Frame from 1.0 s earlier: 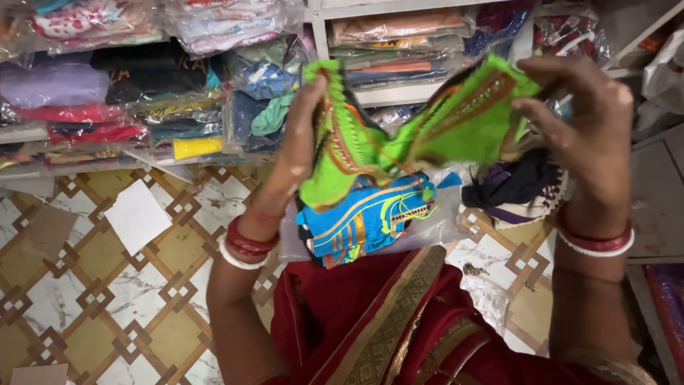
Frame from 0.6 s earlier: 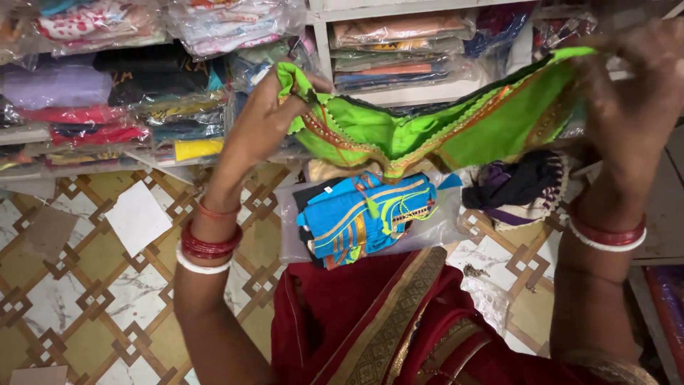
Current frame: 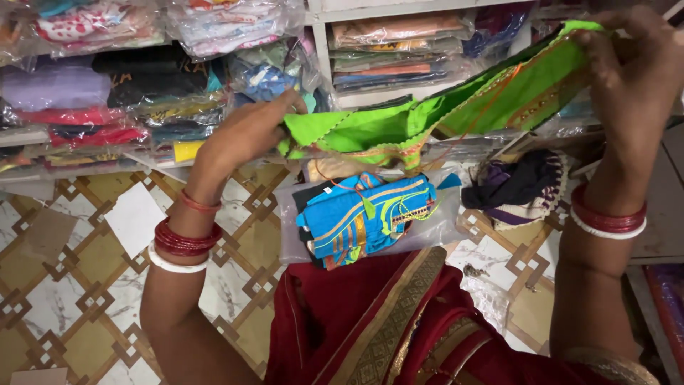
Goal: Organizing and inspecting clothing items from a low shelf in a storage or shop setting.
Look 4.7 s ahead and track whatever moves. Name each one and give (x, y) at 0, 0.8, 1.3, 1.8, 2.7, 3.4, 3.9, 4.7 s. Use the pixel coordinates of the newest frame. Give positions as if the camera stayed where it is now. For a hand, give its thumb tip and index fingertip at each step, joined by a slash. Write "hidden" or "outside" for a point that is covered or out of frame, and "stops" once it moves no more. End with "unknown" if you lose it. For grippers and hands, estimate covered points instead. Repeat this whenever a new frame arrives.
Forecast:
lime green embroidered blouse: (433, 123) (410, 125) (403, 146) (408, 139) (414, 151) (396, 141) (403, 135) (453, 141)
left hand: (283, 130)/(295, 105) (327, 54)/(320, 41) (341, 70)/(368, 64) (357, 77)/(373, 63) (416, 123)/(401, 83) (403, 111)/(394, 100) (407, 111)/(405, 95) (393, 142)/(391, 115)
right hand: (593, 44)/(593, 36) (560, 45)/(555, 45) (501, 78)/(503, 77) (493, 82)/(493, 81) (439, 129)/(451, 113) (466, 108)/(478, 98) (423, 142)/(436, 100) (473, 150)/(465, 153)

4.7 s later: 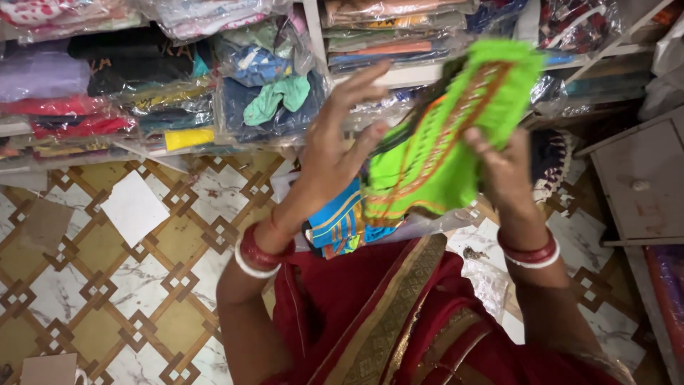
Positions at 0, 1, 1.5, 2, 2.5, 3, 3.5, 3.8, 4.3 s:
lime green embroidered blouse: (449, 137) (553, 128) (366, 210) (372, 226) stops
blue blouse with gold and lime trim: (344, 219) (343, 191) (253, 152) (362, 173) (378, 167) (439, 128) (441, 140) stops
left hand: (386, 128)/(384, 99) (315, 181)/(306, 170) (234, 171)/(228, 146) (330, 149)/(349, 138) (354, 186)/(371, 182) (388, 164)/(393, 136) (387, 168)/(384, 132) (387, 174)/(383, 127) (384, 171)/(369, 119)
right hand: (472, 134)/(463, 137) (581, 150)/(589, 142) (409, 175)/(409, 170) (439, 156)/(435, 133) (405, 189)/(419, 141) (482, 132)/(476, 120) (500, 127)/(475, 113) stops

